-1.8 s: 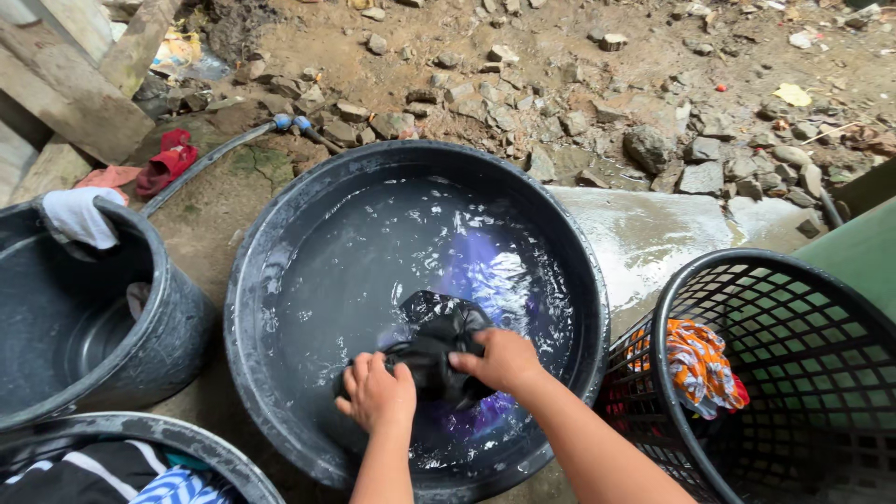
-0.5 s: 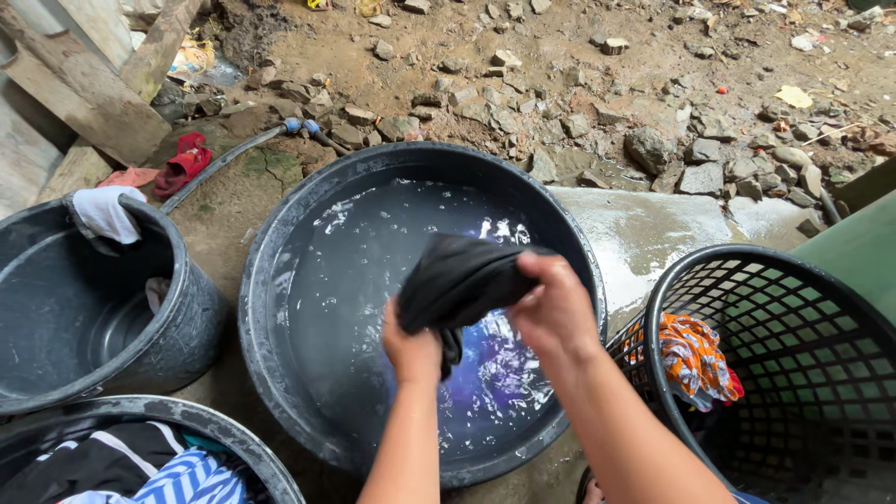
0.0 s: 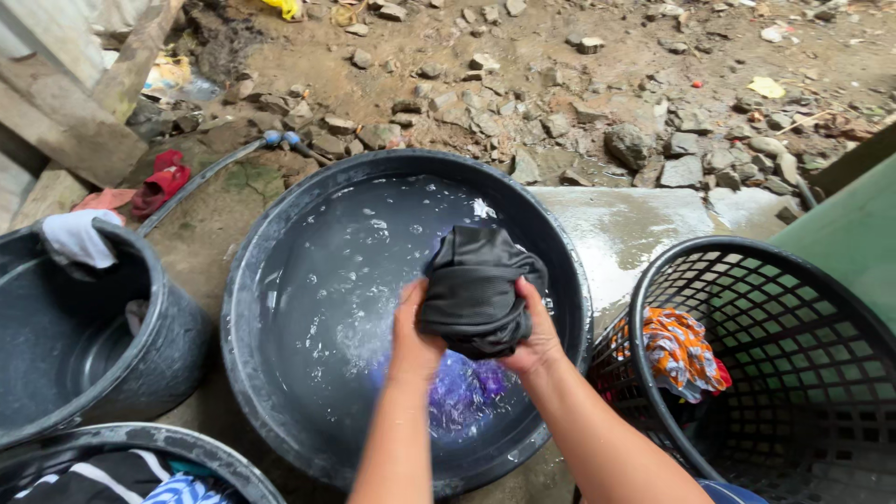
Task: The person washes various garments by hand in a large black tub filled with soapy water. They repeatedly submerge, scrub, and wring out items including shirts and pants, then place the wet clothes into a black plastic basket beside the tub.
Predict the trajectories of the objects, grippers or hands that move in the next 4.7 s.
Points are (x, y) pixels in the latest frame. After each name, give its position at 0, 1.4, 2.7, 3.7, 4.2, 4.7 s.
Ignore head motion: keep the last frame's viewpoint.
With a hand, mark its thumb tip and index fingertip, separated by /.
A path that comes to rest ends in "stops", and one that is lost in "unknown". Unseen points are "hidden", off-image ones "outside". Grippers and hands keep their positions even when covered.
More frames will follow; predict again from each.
black garment: (476, 291) (492, 313) (703, 335) stops
purple and blue garment: (455, 381) (455, 381) (455, 381) (373, 361) (388, 361) (402, 353)
left hand: (460, 305)/(450, 279) (476, 297)/(473, 286) (456, 310)/(463, 310) (396, 373)/(423, 375) (520, 349)/(511, 337) (374, 342)/(371, 355)
right hand: (519, 274)/(483, 277) (524, 287)/(504, 293) (507, 307)/(512, 297) (422, 376)/(420, 364) (486, 300)/(478, 308) (424, 367)/(431, 357)

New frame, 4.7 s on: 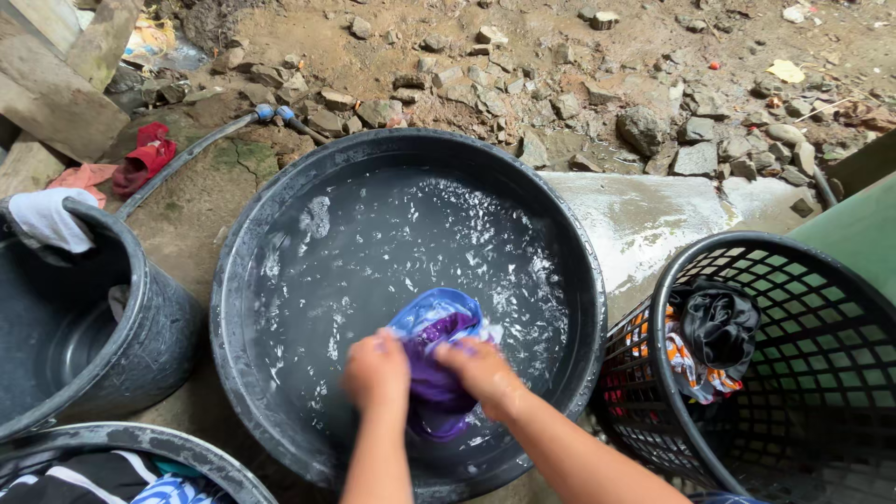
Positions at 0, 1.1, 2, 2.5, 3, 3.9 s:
purple and blue garment: (441, 357) (426, 392) (471, 345) (445, 336) (454, 368) (475, 292)
left hand: (385, 329)/(381, 342) (457, 432)/(425, 374) (479, 328)/(445, 318) (444, 393)/(423, 352) (455, 448)/(419, 422) (457, 280)/(456, 264)
right hand: (439, 356)/(444, 345) (465, 374)/(459, 358) (476, 316)/(475, 316) (464, 367)/(477, 311) (485, 405)/(486, 393) (524, 291)/(494, 281)

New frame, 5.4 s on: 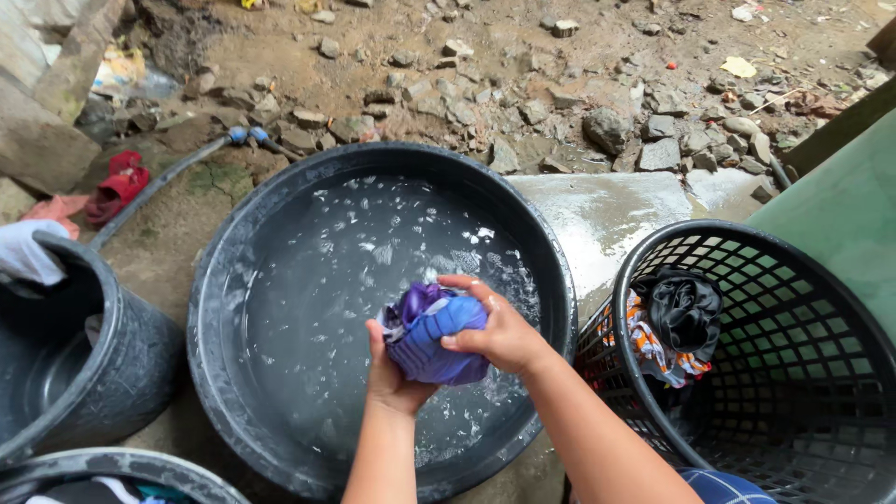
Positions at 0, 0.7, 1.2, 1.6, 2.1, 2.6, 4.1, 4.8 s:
purple and blue garment: (435, 336) (452, 346) (530, 285) (657, 314) (618, 397) (618, 397) hidden hidden
left hand: (368, 324)/(431, 306) (438, 328)/(436, 319) (501, 254)/(524, 251) (675, 270)/(673, 283) (641, 284)/(627, 303) (373, 327)/(378, 326) outside outside
right hand: (451, 344)/(444, 288) (470, 304)/(452, 318) (597, 243)/(574, 245) (769, 284)/(742, 284) (683, 289)/(672, 290) (392, 327)/(381, 328) outside outside

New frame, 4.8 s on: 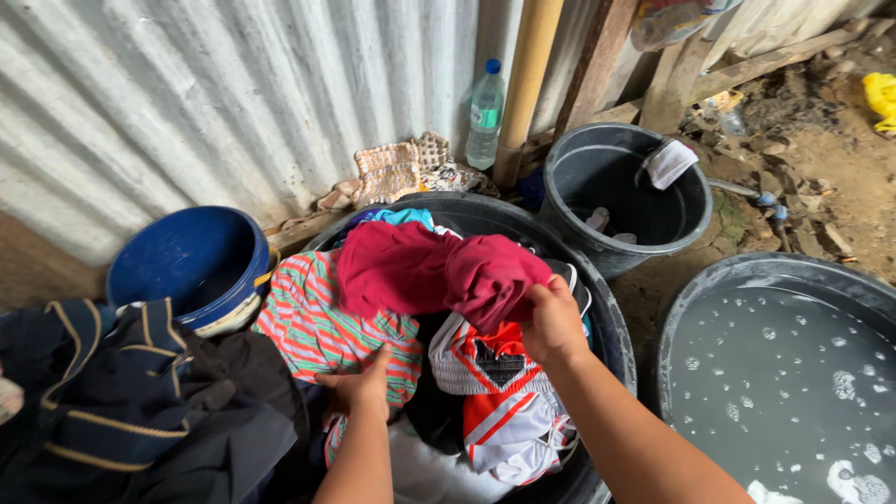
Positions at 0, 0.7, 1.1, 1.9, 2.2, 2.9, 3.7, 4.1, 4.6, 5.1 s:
bunch of maroon, striped and navy clothes: (406, 297) (438, 271) (440, 310) (444, 286) (572, 231) outside (777, 370) stops
bunch of red, turquoise and black clothes: (399, 221) (399, 221) (399, 221) (399, 221) (399, 221) (399, 221) (399, 221) (399, 221) (399, 221) (339, 289)
left hand: (386, 349)/(314, 377) (481, 331)/(474, 326) (370, 334)/(367, 331) (435, 312)/(440, 287) (526, 250)/(540, 235) outside (558, 294)/(560, 276) (396, 304)/(384, 294) (381, 291)/(326, 346) (377, 295)/(354, 308)
right hand: (527, 284)/(528, 271) (486, 286)/(475, 283) (487, 301)/(478, 280) (486, 317)/(476, 272) (627, 300)/(634, 222) outside (588, 336)/(601, 305) (436, 317)/(436, 276) (422, 332)/(423, 280) (440, 337)/(442, 291)

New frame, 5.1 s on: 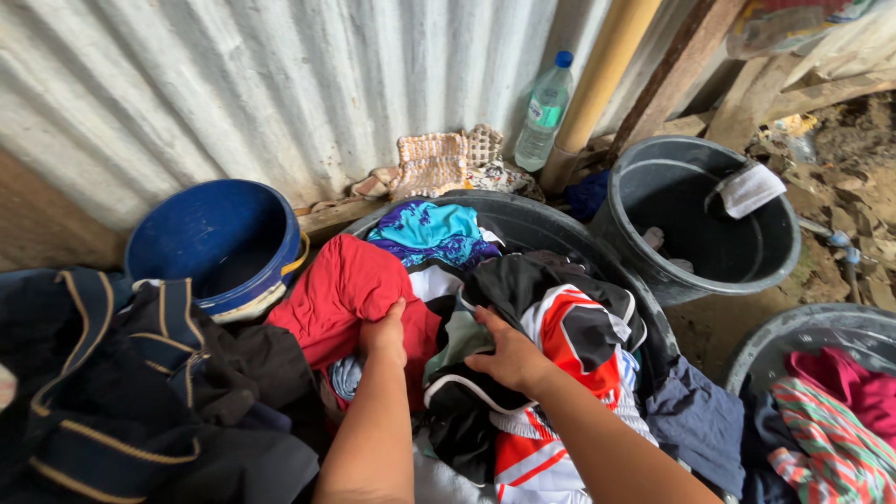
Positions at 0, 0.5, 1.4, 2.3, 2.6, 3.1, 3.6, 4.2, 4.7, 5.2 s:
bunch of red, turquoise and black clothes: (367, 297) (367, 304) (481, 224) outside outside (833, 440) stops
left hand: (402, 302)/(376, 311) (400, 311)/(384, 306) (518, 313)/(498, 234) outside outside outside outside/(880, 497) outside/(811, 462) (580, 347)/(562, 326) (390, 344)/(386, 332)
right hand: (470, 363)/(476, 310) (477, 368)/(485, 319) (596, 295)/(521, 299) outside outside outside outside outside (760, 412)/(704, 361) (404, 395)/(404, 345)

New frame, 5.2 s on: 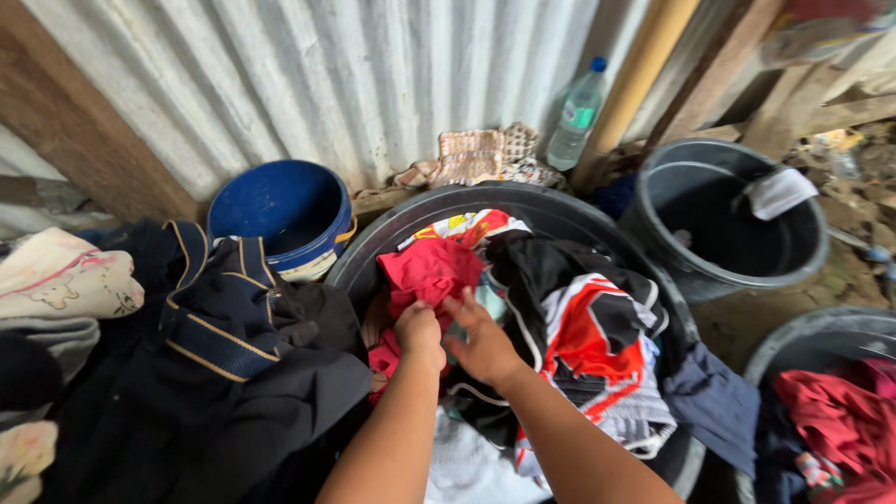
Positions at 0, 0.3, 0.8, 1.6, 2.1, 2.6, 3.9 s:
bunch of pink, mint and printed white clothes: (431, 269) (440, 281) (458, 280) (464, 282) (451, 304) (447, 304) (448, 279)
left hand: (430, 308)/(426, 299) (435, 294)/(387, 301) (488, 302)/(490, 293) (457, 314)/(420, 272) (444, 345)/(432, 313) (412, 287)/(382, 286) (442, 252)/(454, 245)
right hand: (445, 344)/(447, 303) (494, 382)/(504, 345) (491, 349)/(526, 296) (480, 332)/(489, 292) (474, 357)/(476, 331) (478, 353)/(474, 343) (523, 277)/(480, 284)

